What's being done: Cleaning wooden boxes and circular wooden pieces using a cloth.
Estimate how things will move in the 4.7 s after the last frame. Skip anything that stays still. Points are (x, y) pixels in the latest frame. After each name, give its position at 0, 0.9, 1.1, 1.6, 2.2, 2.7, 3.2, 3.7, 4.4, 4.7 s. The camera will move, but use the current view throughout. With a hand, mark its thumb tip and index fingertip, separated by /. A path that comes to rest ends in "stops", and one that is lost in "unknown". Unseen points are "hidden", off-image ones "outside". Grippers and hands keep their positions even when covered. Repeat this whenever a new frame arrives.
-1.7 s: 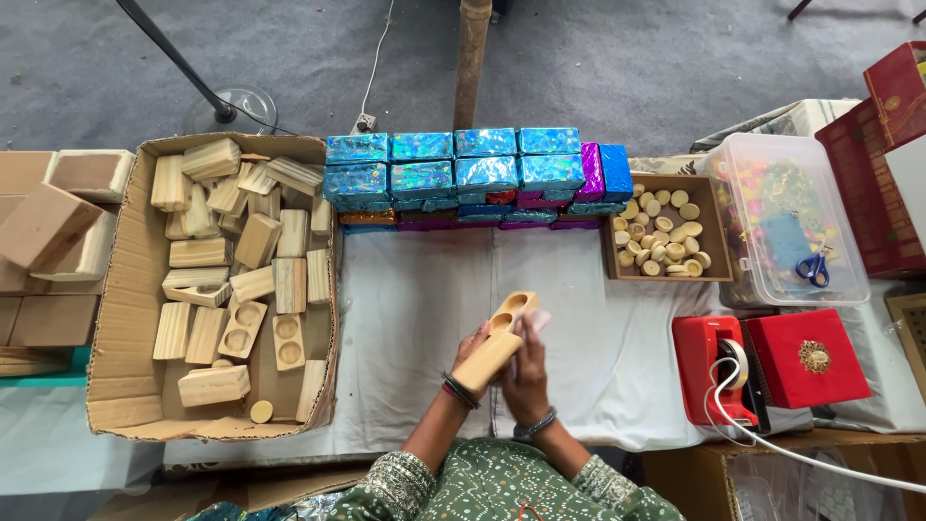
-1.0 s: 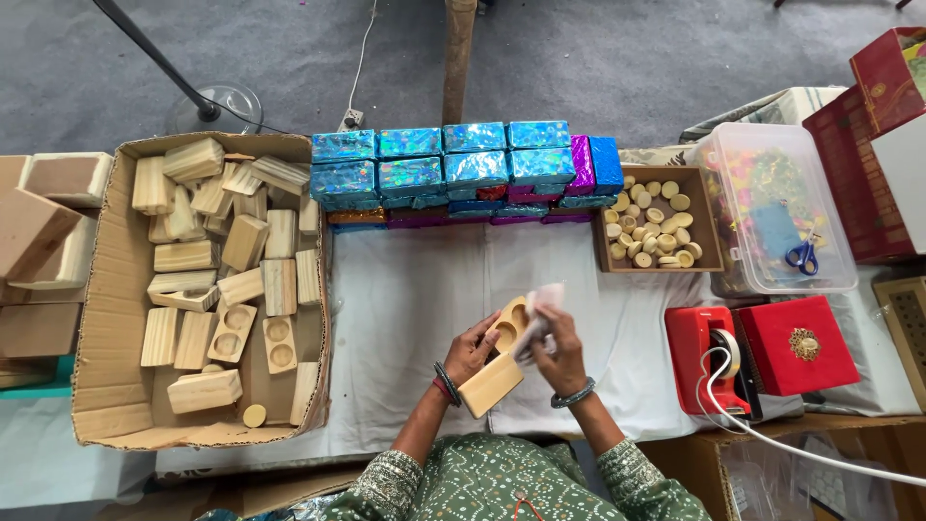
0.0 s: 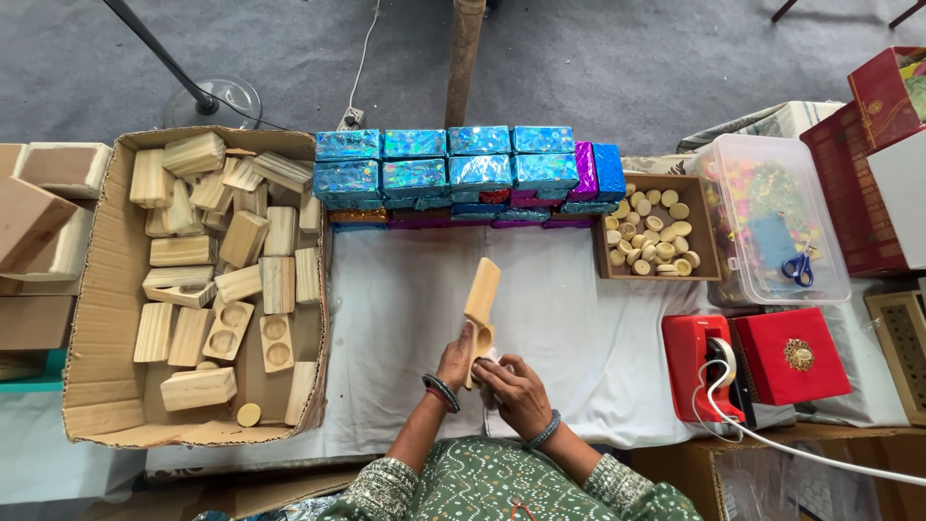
wooden two-hole box with swivel lid: (479, 324) (490, 323) (501, 334) (495, 326) (490, 314) (487, 311) (486, 307) (493, 314) (514, 334) (507, 326)
pale pink cloth: (491, 375) (507, 346) (501, 379) (508, 361) (497, 372) (489, 376) (483, 345) (514, 345) (527, 354) (520, 353)
left hand: (464, 323)/(484, 343) (479, 328)/(494, 338) (491, 337)/(496, 332) (489, 335)/(495, 340) (480, 328)/(488, 326) (478, 325)/(487, 316) (453, 321)/(489, 313) (478, 324)/(502, 327) (503, 346)/(510, 330) (495, 340)/(505, 324)
right hand: (491, 393)/(472, 365) (495, 365)/(505, 327) (495, 365)/(503, 350) (503, 364)/(511, 352) (497, 375)/(497, 354) (489, 380)/(487, 360) (474, 374)/(471, 343) (516, 348)/(526, 325) (521, 342)/(528, 334) (523, 346)/(533, 333)

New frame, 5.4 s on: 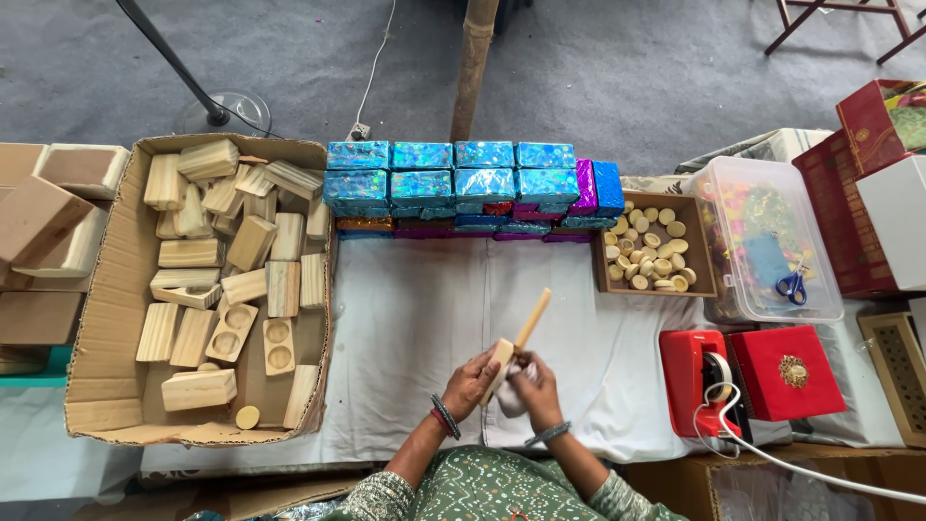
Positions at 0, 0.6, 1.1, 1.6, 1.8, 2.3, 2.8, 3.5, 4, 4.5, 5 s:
wooden two-hole box with swivel lid: (511, 349) (501, 347) (518, 343) (494, 345) (497, 349) (484, 341) (476, 358) (477, 364) (465, 366) (470, 377) (482, 376)
pale pink cloth: (514, 394) (511, 366) (513, 381) (503, 375) (496, 378) (496, 372) (501, 359) (512, 336) (514, 374) (494, 359) (508, 350)
left hand: (497, 361)/(500, 343) (484, 350)/(500, 354) (499, 354)/(502, 325) (476, 343)/(494, 355) (476, 343)/(493, 356) (470, 355)/(474, 317) (475, 340)/(482, 347) (451, 319)/(471, 320) (446, 318)/(470, 325) (453, 324)/(478, 330) (470, 325)/(489, 333)
right hand: (511, 374)/(511, 358) (506, 379)/(497, 359) (520, 357)/(514, 350) (502, 398)/(488, 360) (491, 400)/(486, 364) (484, 369)/(491, 352) (489, 383)/(475, 368) (520, 339)/(518, 328) (512, 379)/(506, 373) (486, 370)/(485, 355) (509, 353)/(510, 341)

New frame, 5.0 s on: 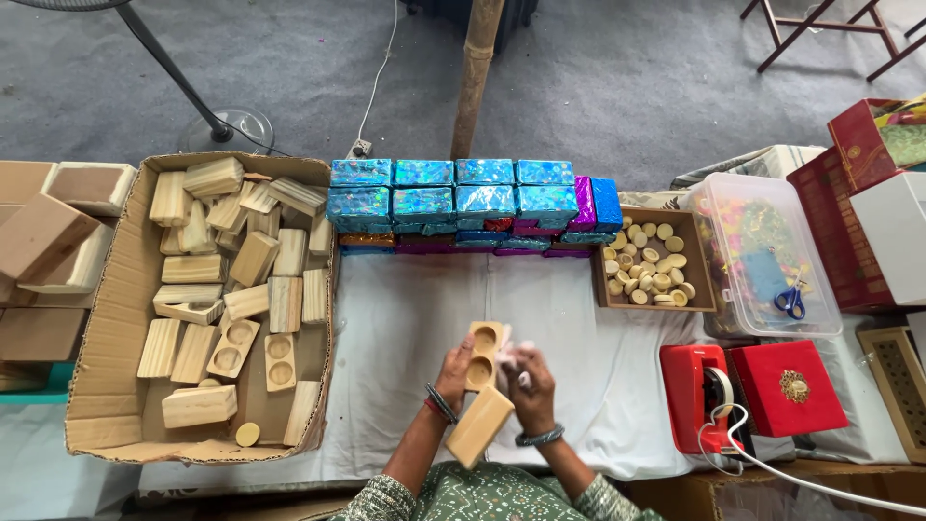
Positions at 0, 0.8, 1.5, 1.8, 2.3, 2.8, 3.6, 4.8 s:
wooden two-hole box with swivel lid: (483, 388) (465, 411) (473, 331) (473, 337) (488, 337) (494, 342) (465, 325) (486, 337)
pale pink cloth: (509, 362) (510, 358) (486, 382) (489, 383) (487, 380) (494, 393) (487, 384) (484, 401)
left hand: (471, 337)/(491, 345) (478, 357)/(497, 364) (456, 342)/(486, 347) (456, 337)/(483, 348) (473, 339)/(489, 359) (480, 354)/(490, 348) (455, 341)/(465, 334) (467, 345)/(482, 336)
right hand: (510, 365)/(511, 353) (502, 408)/(489, 379) (483, 395)/(481, 372) (483, 407)/(470, 389) (479, 388)/(489, 380) (490, 377)/(490, 371) (490, 372)/(490, 369) (482, 383)/(479, 371)

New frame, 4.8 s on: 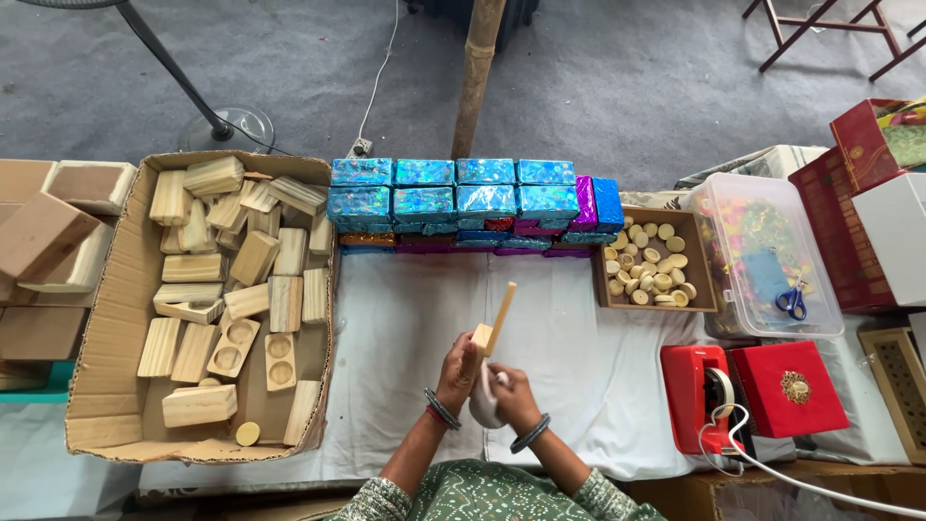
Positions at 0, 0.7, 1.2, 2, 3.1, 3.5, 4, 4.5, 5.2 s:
wooden two-hole box with swivel lid: (489, 334) (489, 332) (472, 330) (494, 341) (500, 380) (484, 361) (488, 353) (487, 356) (483, 326)
pale pink cloth: (486, 398) (483, 387) (508, 368) (493, 396) (523, 346) (503, 376) (508, 399) (507, 364) (503, 379)
left hand: (470, 342)/(485, 333) (469, 333)/(487, 350) (452, 333)/(476, 336) (478, 353)/(480, 329) (487, 362)/(510, 374) (472, 354)/(494, 366) (476, 345)/(496, 355) (470, 347)/(492, 363) (481, 344)/(474, 331)
right hand: (485, 380)/(482, 368) (485, 393)/(476, 374) (514, 359)/(504, 354) (493, 369)/(486, 358) (527, 340)/(528, 327) (504, 381)/(504, 370) (509, 382)/(512, 374) (495, 371)/(500, 351) (493, 373)/(499, 382)

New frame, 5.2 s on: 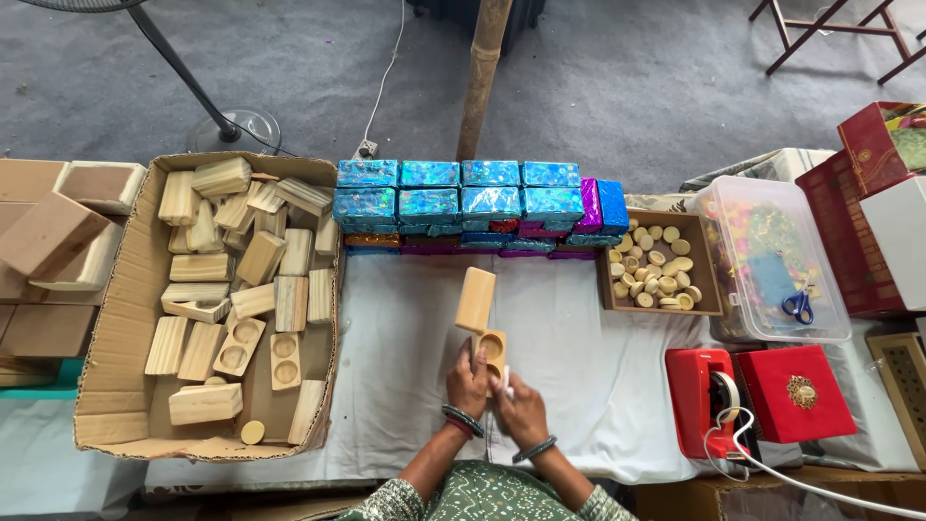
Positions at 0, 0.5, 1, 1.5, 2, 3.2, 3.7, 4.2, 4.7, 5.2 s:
wooden two-hole box with swivel lid: (485, 330) (502, 339) (498, 326) (495, 330) (504, 336) (507, 316) stops
pale pink cloth: (505, 384) (524, 403) (557, 352) (490, 343) (497, 351) (599, 370) (610, 378) (610, 378) (610, 378) (612, 360)
small round wooden piece: hidden hidden hidden hidden hidden hidden hidden hidden (597, 322) (556, 368)
left hand: (483, 348)/(476, 335) (505, 361)/(500, 344) (480, 365)/(456, 332) (475, 372)/(457, 343) (475, 372)/(459, 343) (478, 369)/(463, 338) (459, 363)/(432, 336) (487, 392)/(480, 374) (528, 366)/(534, 363) (549, 368)/(555, 362)
right hand: (495, 377)/(502, 387) (528, 392)/(532, 394) (556, 358)/(563, 347) (487, 354)/(486, 341) (506, 360)/(494, 349) (585, 383)/(591, 353) (626, 342)/(625, 330) (632, 283)/(646, 283) (606, 323)/(606, 316) (584, 365)/(588, 354)

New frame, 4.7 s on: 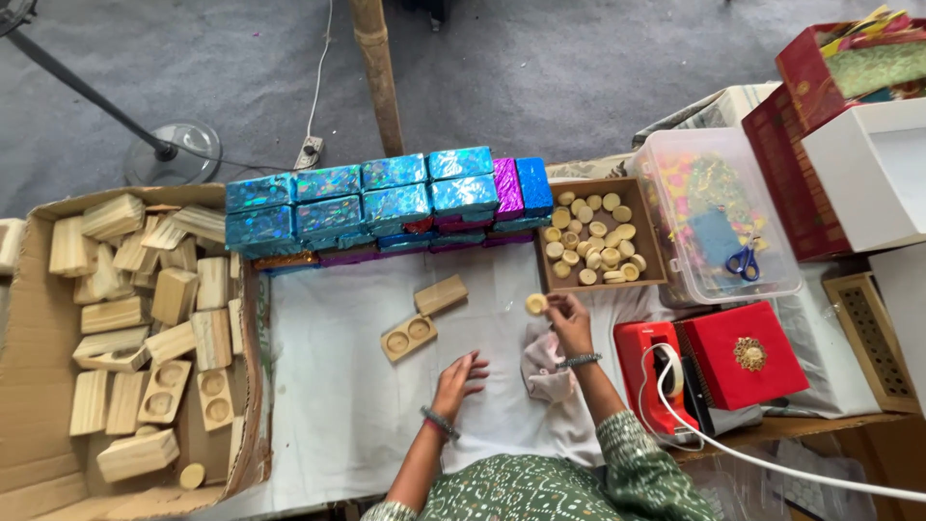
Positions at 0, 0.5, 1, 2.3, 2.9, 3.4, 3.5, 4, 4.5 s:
pale pink cloth: (546, 369) (548, 344) (549, 355) (571, 336) (523, 370) (528, 362) (527, 361) (532, 354) (527, 344)
small round wooden piece: (537, 304) (497, 355) (483, 360) (472, 360) (462, 361) (468, 364) (468, 365) (469, 368) (475, 367)
left hand: (467, 357)/(478, 351) (488, 357)/(498, 349) (472, 359)/(481, 355) (463, 360)/(469, 357) (452, 361)/(457, 359) (456, 364)/(461, 362) (457, 364)/(463, 363) (457, 366)/(462, 365) (463, 364)/(470, 364)
right hand: (545, 304)/(546, 296) (521, 352)/(524, 339) (547, 353)/(549, 310) (611, 314)/(637, 281) (533, 389)/(521, 353) (523, 425)/(521, 395) (528, 427)/(523, 399) (550, 323)/(563, 302) (514, 367)/(514, 337)

